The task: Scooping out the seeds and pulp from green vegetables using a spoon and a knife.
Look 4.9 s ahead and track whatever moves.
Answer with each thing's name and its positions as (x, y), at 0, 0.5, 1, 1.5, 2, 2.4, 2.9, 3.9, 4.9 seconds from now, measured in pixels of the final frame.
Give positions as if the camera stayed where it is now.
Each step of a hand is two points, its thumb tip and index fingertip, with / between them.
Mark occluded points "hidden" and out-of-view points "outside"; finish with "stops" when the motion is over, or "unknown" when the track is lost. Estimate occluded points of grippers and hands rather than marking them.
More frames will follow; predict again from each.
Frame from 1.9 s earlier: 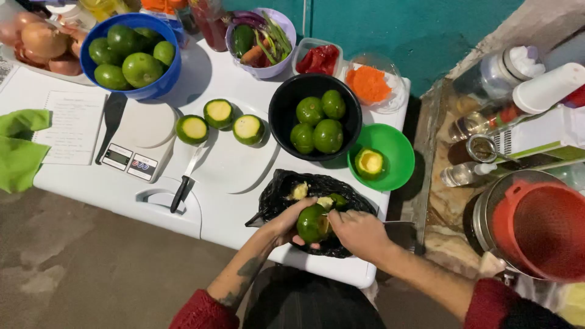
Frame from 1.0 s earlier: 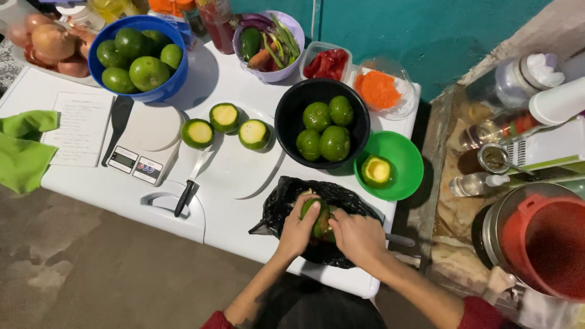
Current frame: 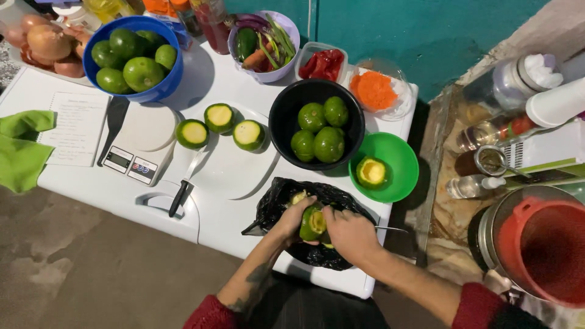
round green zucchini: (313, 223) (315, 226) (308, 218) (310, 216) (302, 214) (293, 222) (302, 224) (302, 219) (309, 228)
metal spoon: (366, 227) (368, 228) (356, 225) (337, 227) (331, 260) (334, 234) (345, 232) (357, 235) (360, 231)
left hand: (314, 198)/(324, 211) (317, 202)/(326, 206) (302, 206)/(312, 196) (300, 197)/(312, 193) (308, 211)/(307, 200) (283, 206)/(293, 201) (295, 205)/(302, 203) (308, 213)/(312, 207) (307, 212)/(314, 205)
right hand: (335, 226)/(333, 216) (336, 226)/(336, 218) (336, 219)/(343, 217) (323, 225)/(327, 231) (321, 236)/(324, 246) (325, 231)/(324, 231) (320, 231)/(322, 227) (320, 231)/(326, 236) (330, 236)/(332, 229)

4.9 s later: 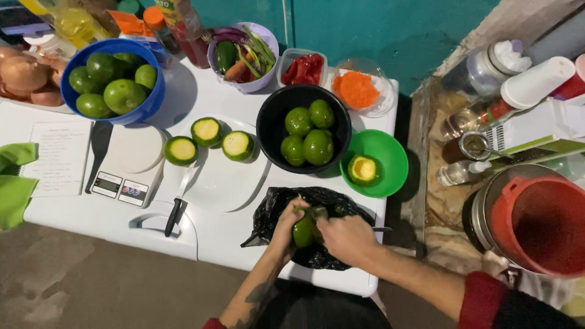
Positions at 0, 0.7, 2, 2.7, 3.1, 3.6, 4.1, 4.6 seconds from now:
round green zucchini: (304, 229) (307, 231) (294, 228) (289, 227) (295, 230) (298, 226) (294, 225) (298, 231)
metal spoon: (355, 228) (336, 240) (329, 267) (322, 263) (338, 216) (322, 246) (319, 241) (336, 262)
left hand: (301, 214)/(307, 207) (312, 239)/(310, 195) (298, 231)/(303, 213) (293, 226)/(292, 212) (289, 213)/(298, 206) (298, 224)/(307, 211) (293, 227)/(301, 211) (299, 239)/(309, 221)
right hand: (326, 235)/(328, 229) (324, 241)/(330, 249) (310, 242)/(318, 251) (306, 238)/(313, 246) (317, 229)/(311, 218) (309, 243)/(315, 253) (306, 237)/(311, 248) (312, 240)/(321, 250)

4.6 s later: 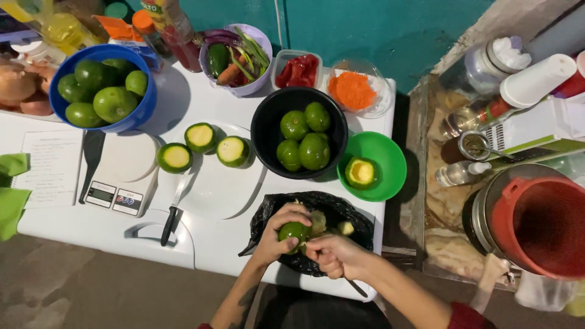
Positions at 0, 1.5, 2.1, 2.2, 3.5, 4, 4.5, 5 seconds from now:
round green zucchini: (294, 236) (294, 235) (297, 236) (299, 235) (277, 234) (278, 235) (281, 230) (293, 234)
metal spoon: (335, 266) (340, 230) (344, 222) (343, 221) (354, 242) (361, 224) (339, 227) (340, 233)
left hand: (296, 244)/(306, 225) (294, 213)/(307, 217) (298, 211)/(312, 220) (300, 212)/(313, 220) (271, 221)/(277, 212) (268, 219)/(280, 212) (268, 208)/(288, 208) (290, 217)/(301, 209)
right hand: (310, 243)/(319, 254) (318, 243)/(319, 238) (325, 234)/(322, 225) (322, 232)/(321, 225) (323, 229)/(328, 234) (316, 227)/(338, 224) (328, 238)/(320, 229) (322, 246)/(319, 240)

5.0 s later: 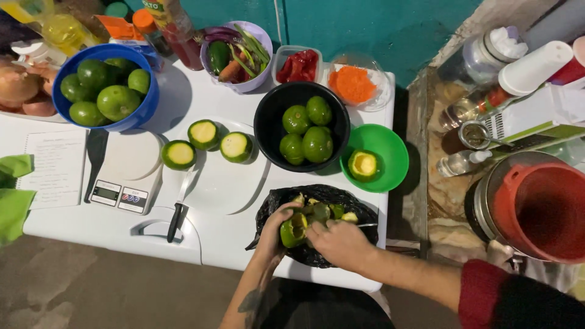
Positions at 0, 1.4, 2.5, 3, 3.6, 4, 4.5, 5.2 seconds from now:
round green zucchini: (293, 229) (293, 222) (293, 231) (288, 232) (292, 225) (266, 218) (268, 218) (284, 216)
metal spoon: (340, 227) (346, 238) (322, 273) (335, 230) (322, 244) (367, 225) (367, 204) (332, 211)
left hand: (290, 213)/(301, 205) (298, 217)/(302, 205) (294, 239)/(302, 217) (287, 222)/(293, 210) (293, 224)/(302, 208) (249, 206)/(266, 194) (249, 205)/(269, 194) (281, 207)/(273, 195)
right hand: (323, 240)/(319, 234) (318, 243)/(319, 241) (307, 246)/(307, 258) (316, 237)/(310, 225) (309, 241)/(311, 254) (337, 226)/(342, 229) (328, 216)/(345, 212) (313, 224)/(320, 216)

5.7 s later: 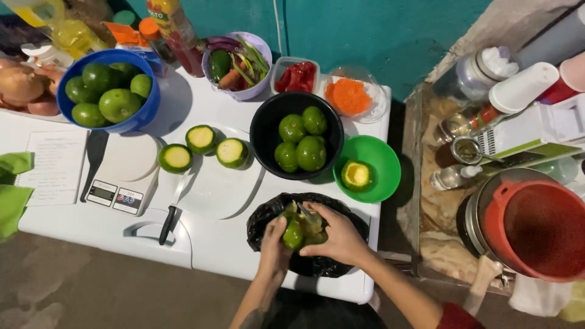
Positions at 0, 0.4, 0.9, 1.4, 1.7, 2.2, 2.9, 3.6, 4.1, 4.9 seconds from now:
round green zucchini: (293, 231) (365, 161) (374, 156) stops
round green zucchini: (232, 153) (232, 153) (232, 153) (237, 152) (241, 152) (230, 192) (292, 230) (300, 235) (301, 239) (308, 238)
metal spoon: (316, 216) (373, 146) (384, 144) (425, 180) (427, 178) (374, 206) (340, 227) (335, 224) (352, 223) (362, 232)
left hand: (281, 219)/(287, 215) (279, 221)/(293, 216) (228, 193)/(214, 185) (239, 152)/(220, 163) (253, 154)/(230, 160) (238, 195)/(234, 185) (278, 220)/(299, 210) (283, 215)/(299, 208) (291, 217)/(307, 215) (301, 217)/(312, 213)
right hand: (302, 253)/(307, 204) (354, 177)/(375, 147) (365, 163)/(379, 148) (410, 180)/(407, 174) (421, 174)/(410, 172) (381, 198)/(373, 214) (321, 225)/(322, 216) (323, 226)/(324, 217) (327, 237)/(313, 221) (332, 240)/(321, 219)

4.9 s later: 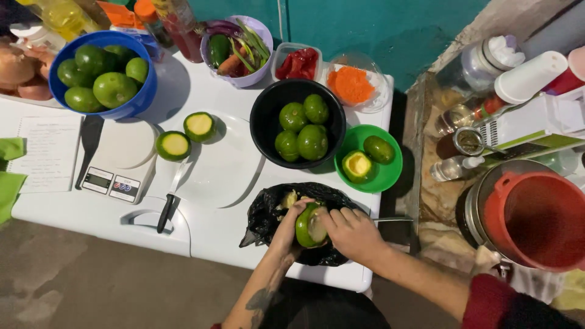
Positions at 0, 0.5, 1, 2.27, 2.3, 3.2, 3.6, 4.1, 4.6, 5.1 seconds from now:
round green zucchini: (311, 226) (314, 225) (308, 219) (308, 223) (307, 223) (286, 222) (285, 206) (289, 221) (311, 226) (316, 228)
metal spoon: (364, 220) (364, 226) (346, 219) (340, 237) (340, 237) (345, 221) (354, 209) (348, 238) (361, 222) (369, 228)
left hand: (302, 205)/(313, 202) (305, 211)/(312, 200) (287, 216)/(299, 184) (308, 212)/(314, 203) (308, 213)/(313, 203) (292, 217)/(287, 203) (282, 192)/(286, 182) (276, 205)/(291, 200) (302, 203)/(316, 203) (313, 213)/(317, 204)
right hand: (333, 228)/(323, 207) (335, 224)/(337, 221) (330, 219)/(334, 217) (326, 230)/(329, 240) (326, 231)/(329, 242) (325, 220)/(329, 224) (332, 203)/(330, 188) (328, 236)/(332, 234) (330, 223)/(325, 208) (334, 222)/(333, 222)

